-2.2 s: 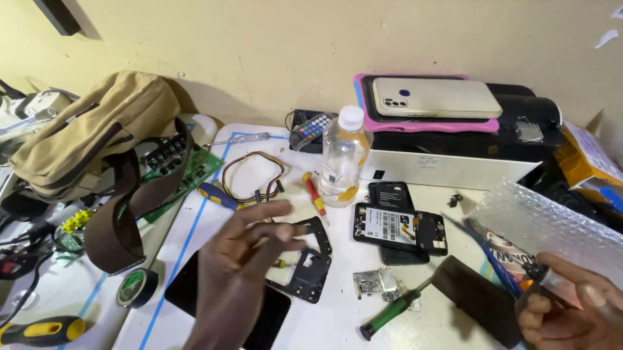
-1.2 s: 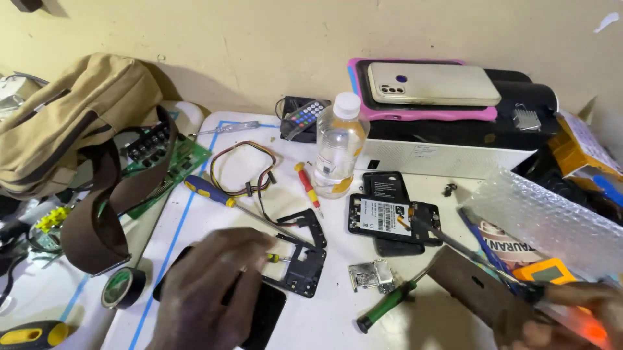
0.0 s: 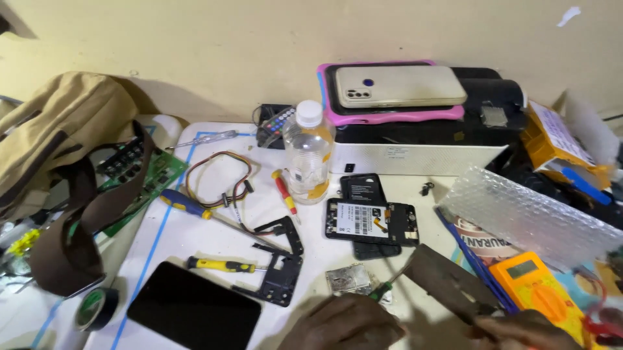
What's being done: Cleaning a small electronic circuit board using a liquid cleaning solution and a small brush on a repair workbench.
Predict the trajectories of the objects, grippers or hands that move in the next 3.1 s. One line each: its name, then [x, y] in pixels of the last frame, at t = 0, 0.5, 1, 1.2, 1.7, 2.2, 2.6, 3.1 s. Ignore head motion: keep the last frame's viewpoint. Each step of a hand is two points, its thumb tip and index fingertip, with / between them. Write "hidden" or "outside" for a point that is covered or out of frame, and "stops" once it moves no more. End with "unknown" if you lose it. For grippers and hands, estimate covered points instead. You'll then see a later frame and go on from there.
small silver circuit board: [349, 279] [349, 279] [350, 279] [351, 279] [352, 279] [400, 302] [404, 308] [398, 292]
soldering iron with glowing clear handle: [501, 317] [495, 330] [533, 288] [544, 302] [482, 303] [459, 309] [474, 295] [475, 288]
left hand: [388, 337]/[405, 329] [396, 300]/[407, 297] [379, 315]/[380, 278] [358, 290]/[374, 264] [344, 289]/[357, 255] [396, 309]/[398, 278] [397, 319]/[395, 279] [394, 303]/[390, 263]
right hand: [491, 335]/[468, 320] [478, 344]/[462, 311] [527, 284]/[519, 268] [533, 306]/[528, 289] [479, 305]/[476, 276] [413, 336]/[421, 286] [424, 343]/[448, 278] [419, 313]/[449, 272]

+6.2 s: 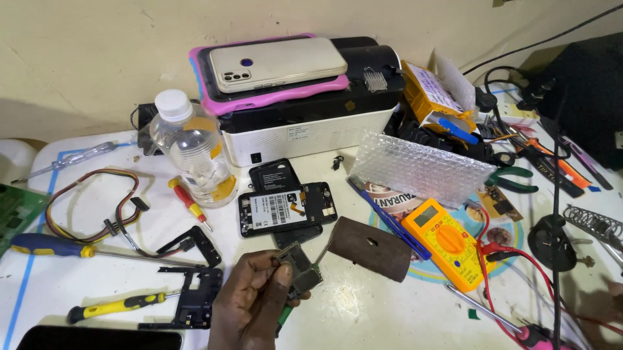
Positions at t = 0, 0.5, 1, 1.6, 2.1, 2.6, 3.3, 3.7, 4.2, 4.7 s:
small silver circuit board: [300, 269] [301, 270] [301, 266] [303, 268] [308, 266] [311, 265] [308, 263] [307, 258] [287, 246] [309, 258]
soldering iron with glowing clear handle: hidden hidden hidden hidden hidden [537, 264] [528, 275] [528, 275] [528, 275] hidden
black soldering stand with coil: [553, 244] hidden hidden [540, 268] [443, 275] [451, 232] [462, 241] stops
bubble wrap sheet: [421, 170] [421, 170] [421, 170] [421, 170] [421, 170] [421, 170] [437, 179] [447, 165] [472, 130] [472, 130]
left hand: [284, 270]/[288, 261] [288, 270]/[289, 260] [286, 269]/[290, 258] [287, 270]/[291, 257] [289, 268]/[296, 257] [293, 268]/[298, 261] [292, 267]/[297, 256] [287, 261]/[292, 251] [277, 265]/[270, 238] [296, 284]/[287, 240]

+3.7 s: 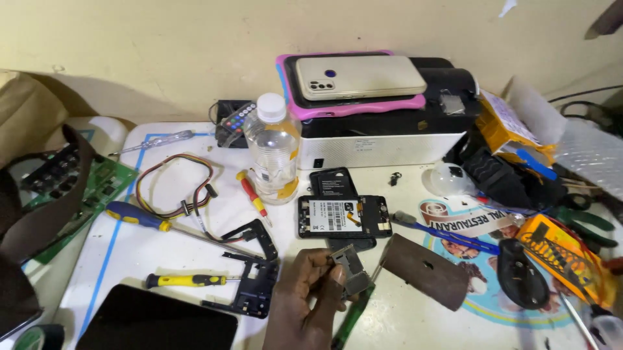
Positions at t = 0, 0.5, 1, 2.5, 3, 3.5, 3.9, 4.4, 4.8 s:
small silver circuit board: [351, 270] [334, 256] [354, 271] [364, 281] [358, 271] [357, 262] [357, 267] [357, 267] [363, 298]
clear plastic bottle with white cap: [274, 153] [274, 153] [274, 153] [274, 153] [274, 153] [274, 153] [274, 153] [266, 156] [270, 192]
blue toothbrush: [452, 235] [452, 235] [452, 235] [452, 235] [430, 237] [420, 239] [429, 228] [405, 304] [399, 315]
bubble wrap sheet: [526, 203] [577, 175] [577, 175] hidden hidden hidden hidden hidden hidden
left hand: [341, 271]/[344, 262] [332, 273]/[327, 245] [354, 296]/[347, 251] [346, 291]/[347, 285] [349, 284]/[345, 251] [339, 274]/[343, 247] [287, 193]/[227, 142] [284, 187]/[258, 147] [268, 236]/[271, 151]

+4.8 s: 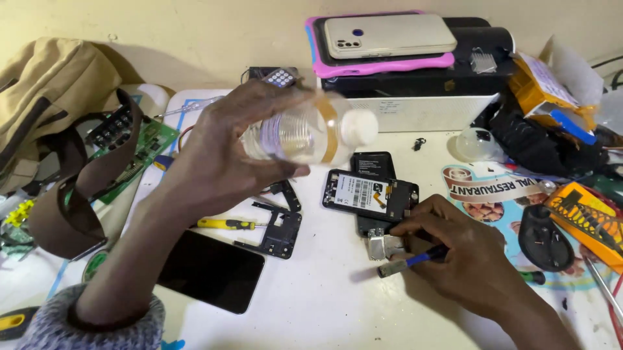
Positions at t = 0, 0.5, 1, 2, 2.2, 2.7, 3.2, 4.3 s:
small silver circuit board: [385, 246] [369, 256] [372, 243] [367, 239] [366, 242] [369, 240] stops
clear plastic bottle with white cap: [304, 133] [309, 187] [312, 192] [323, 191] [329, 191] [321, 183] [309, 177] [290, 82]
blue toothbrush: [419, 259] [418, 257] [438, 226] [421, 214] [419, 215] [427, 215] [433, 212] [433, 216]
left hand: [301, 170]/[306, 90] [274, 197]/[331, 160] [265, 189]/[330, 167] [273, 184]/[335, 167] [275, 177]/[338, 168] [269, 183]/[336, 160] [266, 176]/[321, 149] [307, 123]/[285, 57]
right hand: [399, 257]/[393, 233] [380, 267]/[383, 245] [390, 242]/[384, 234] [379, 258]/[378, 223] [378, 258]/[379, 226] [379, 258]/[381, 224] stops

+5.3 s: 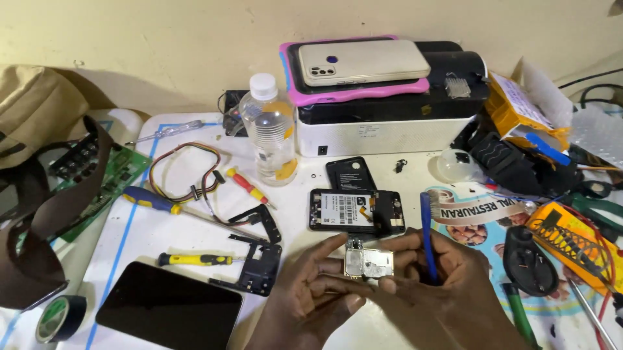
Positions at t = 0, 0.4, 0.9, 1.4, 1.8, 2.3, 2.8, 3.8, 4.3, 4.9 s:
small silver circuit board: [369, 262] [366, 276] [366, 285] [373, 295] [370, 291] [361, 283] [353, 280] [353, 284] [369, 288] [356, 294]
blue toothbrush: [428, 238] [408, 237] [384, 297] [395, 278] [404, 266] [398, 273] [390, 271] [407, 266] [414, 227] [380, 262]
left hand: [361, 298]/[343, 237] [365, 297]/[356, 255] [362, 312]/[361, 270] [371, 317]/[370, 276] [367, 310]/[369, 261] [351, 283]/[363, 264] [373, 307]/[365, 274] [366, 300]/[362, 276] [367, 289]/[367, 271] [285, 154]/[237, 130]
right hand: [380, 284]/[383, 247] [415, 261]/[409, 238] [396, 302]/[396, 297] [411, 285]/[411, 276] [420, 270]/[422, 262] [413, 278]/[413, 267] [409, 273]/[405, 263] [423, 270]/[422, 259] [430, 235]/[432, 225] [379, 241]/[381, 236]

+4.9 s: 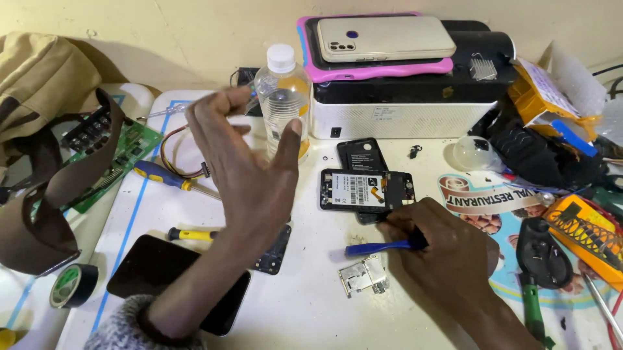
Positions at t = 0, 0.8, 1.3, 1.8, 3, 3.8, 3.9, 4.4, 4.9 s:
clear plastic bottle with white cap: [283, 105] [283, 105] [283, 105] [283, 105] [285, 204] [290, 194] [289, 194] [265, 191] [251, 188]
blue toothbrush: [387, 246] [403, 232] [407, 231] [374, 241] [427, 222] stops
opened phone with barcode label: [367, 192] [366, 176] [375, 170] [372, 155] stops
black phone back cover: [367, 180] [397, 192] [386, 188] hidden hidden hidden hidden hidden hidden
black smartphone: [179, 284] [176, 281] [175, 273] [189, 261] stops
left hand: [298, 128]/[249, 101] [349, 204]/[343, 159] [360, 194]/[359, 152] [310, 118]/[269, 90] [270, 224]/[332, 195] [282, 219]/[335, 186] [283, 218]/[333, 184] [258, 211]/[298, 190] [247, 209]/[278, 192]
right hand: [388, 225]/[390, 220] [408, 226]/[414, 213] [408, 206]/[417, 207] [379, 224]/[363, 196] [421, 234]/[414, 215] stops

